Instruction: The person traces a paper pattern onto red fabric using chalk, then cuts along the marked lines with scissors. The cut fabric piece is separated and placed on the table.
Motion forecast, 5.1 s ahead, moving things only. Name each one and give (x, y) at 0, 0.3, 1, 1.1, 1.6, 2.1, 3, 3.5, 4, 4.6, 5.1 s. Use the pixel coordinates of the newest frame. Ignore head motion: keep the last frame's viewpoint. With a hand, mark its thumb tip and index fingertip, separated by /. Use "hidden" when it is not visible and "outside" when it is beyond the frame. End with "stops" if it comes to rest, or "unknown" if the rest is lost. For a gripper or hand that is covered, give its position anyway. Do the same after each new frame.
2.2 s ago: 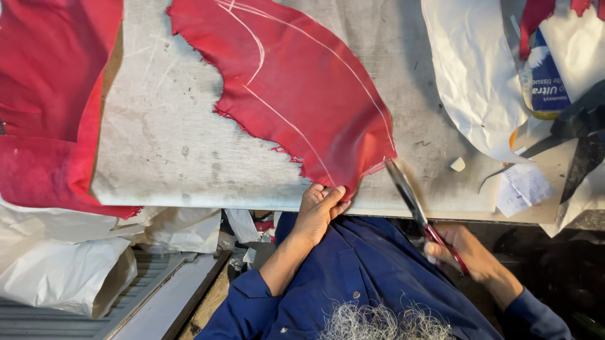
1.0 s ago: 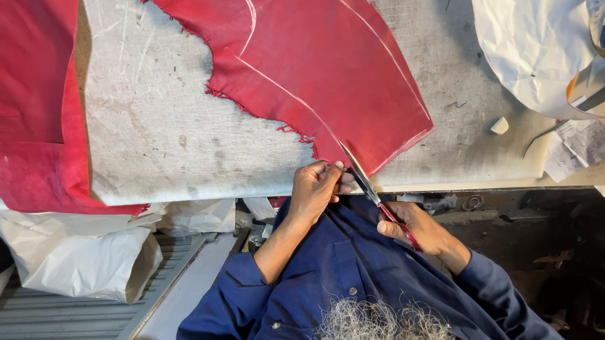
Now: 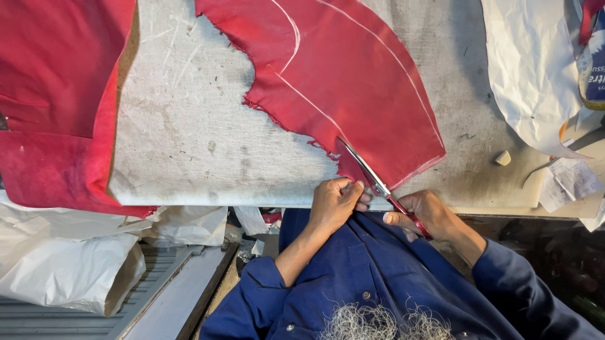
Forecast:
red-handled scissors: (388, 195) (376, 171) (363, 145) (355, 139) (331, 113) (362, 174) (463, 222) (459, 208) (449, 193) stops
chalk-marked red fabric piece: (354, 85) (356, 85) (355, 80) (357, 83) (358, 72) (363, 83) (347, 91) (347, 96) stops
small ragged red fabric scrap: hidden hidden hidden hidden (315, 123) (277, 137) (206, 118) stops
left hand: (362, 182)/(365, 192) (363, 183)/(366, 195) (367, 185)/(368, 195) (367, 184)/(369, 193) (368, 185)/(370, 195) (246, 163)/(254, 163) (398, 180)/(406, 174) (397, 187)/(411, 180) stops
right hand: (384, 219)/(399, 226) (376, 197)/(393, 206) (363, 173)/(392, 180) (356, 164)/(389, 172) (329, 136)/(363, 143) (361, 202)/(379, 199) (469, 245)/(464, 255) (458, 230)/(462, 233) (443, 219)/(458, 227) (440, 224)/(455, 231) (434, 218)/(451, 227)

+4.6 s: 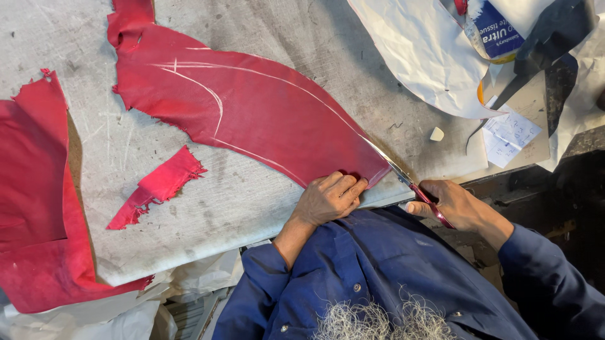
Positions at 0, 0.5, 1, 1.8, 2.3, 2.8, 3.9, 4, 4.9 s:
red-handled scissors: (408, 181) (406, 178) (398, 171) (367, 139) (352, 121) (342, 109) (298, 81) (294, 80) (270, 71)
chalk-marked red fabric piece: (277, 123) (278, 123) (279, 124) (279, 121) (281, 121) (282, 122) (296, 123) stops
left hand: (357, 191)/(364, 179) (357, 190)/(365, 179) (357, 192)/(366, 180) (361, 193)/(366, 183) (362, 195)/(367, 183) (362, 197)/(367, 181) (365, 202)/(369, 181) (365, 202)/(369, 181) (369, 198)/(371, 181)
right hand: (408, 210)/(429, 209) (400, 205)/(423, 207) (392, 200)/(411, 197) (362, 165)/(383, 164) (353, 150)/(380, 151) (344, 137)/(375, 134) (306, 111)/(342, 104) (302, 110)/(338, 100) (277, 102)/(312, 88)

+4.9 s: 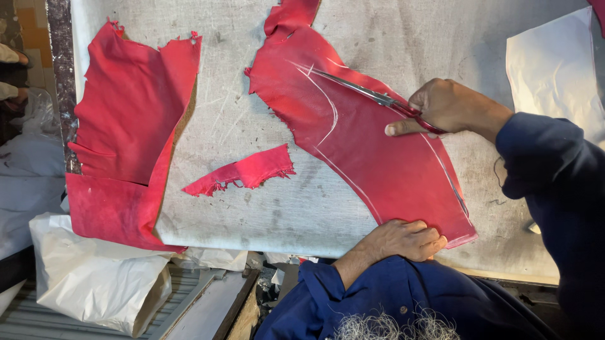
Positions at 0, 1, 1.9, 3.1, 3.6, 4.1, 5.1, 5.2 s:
red-handled scissors: (391, 103) (378, 243) (307, 188) (335, 170) (352, 174) (367, 155) (350, 153) (332, 158)
chalk-marked red fabric piece: (383, 151) (397, 168) (412, 179) (399, 171) (401, 169) (394, 167) (401, 161) (406, 163)
red fabric offcut with long thin tail: hidden (286, 52) (296, 51) (299, 56) (296, 60) (291, 61) stops
left hand: (430, 254)/(441, 240) (321, 150)/(332, 140) (318, 157)/(326, 154) (315, 148)/(321, 143) (309, 150)/(319, 140) (308, 149)/(318, 142) (272, 101)/(273, 92) (259, 88)/(258, 77)
right hand: (389, 134)/(424, 132) (380, 260)/(386, 272) (294, 194)/(278, 211) (322, 179)/(318, 200) (339, 188)/(349, 208) (356, 173)/(381, 193) (340, 169)/(352, 192) (329, 170)/(332, 196)

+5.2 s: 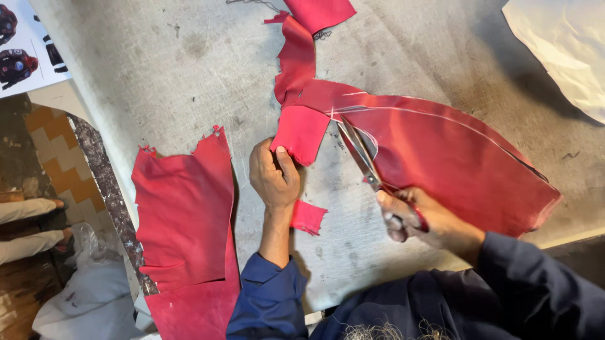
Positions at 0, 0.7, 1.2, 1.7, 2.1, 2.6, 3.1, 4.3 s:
red-handled scissors: (375, 182) (323, 177) (441, 273) (546, 293) (579, 253) (560, 219) (550, 149) hidden
chalk-marked red fabric piece: (444, 156) (444, 156) (444, 156) (444, 165) (441, 169) (353, 203) (349, 195) (372, 202)
red fabric offcut with long thin tail: (302, 113) (307, 109) (337, 82) (219, 30) stops
long folded red fabric piece: (320, 11) (320, 11) (320, 11) (320, 11) (320, 11) (320, 11) (320, 11) outside
left hand: (281, 148)/(276, 140) (294, 139)/(278, 124) (328, 82)/(330, 63) (372, 90)/(359, 73) (398, 116)/(387, 110) (333, 192)/(298, 161) (357, 175)/(342, 156) (278, 209)/(257, 202)
right hand: (379, 195)/(392, 217) (326, 173)/(326, 195) (424, 294)/(428, 299) (515, 295)/(504, 303) (543, 269)/(540, 276) (533, 241)/(536, 240) (503, 178)/(519, 172) outside

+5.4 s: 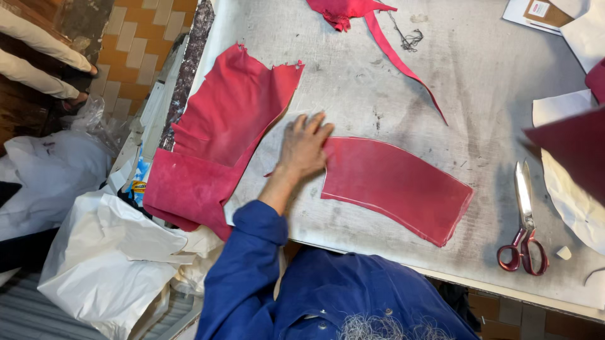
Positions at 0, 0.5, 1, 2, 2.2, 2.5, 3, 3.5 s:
small ragged red fabric scrap: (274, 173) (202, 89) (194, 73) stops
large red fabric panel: hidden hidden (564, 56) (418, 66) (385, 92) (387, 125) stops
left hand: (325, 151)/(335, 133) (236, 110)/(214, 82) (321, 147)/(302, 115) unknown

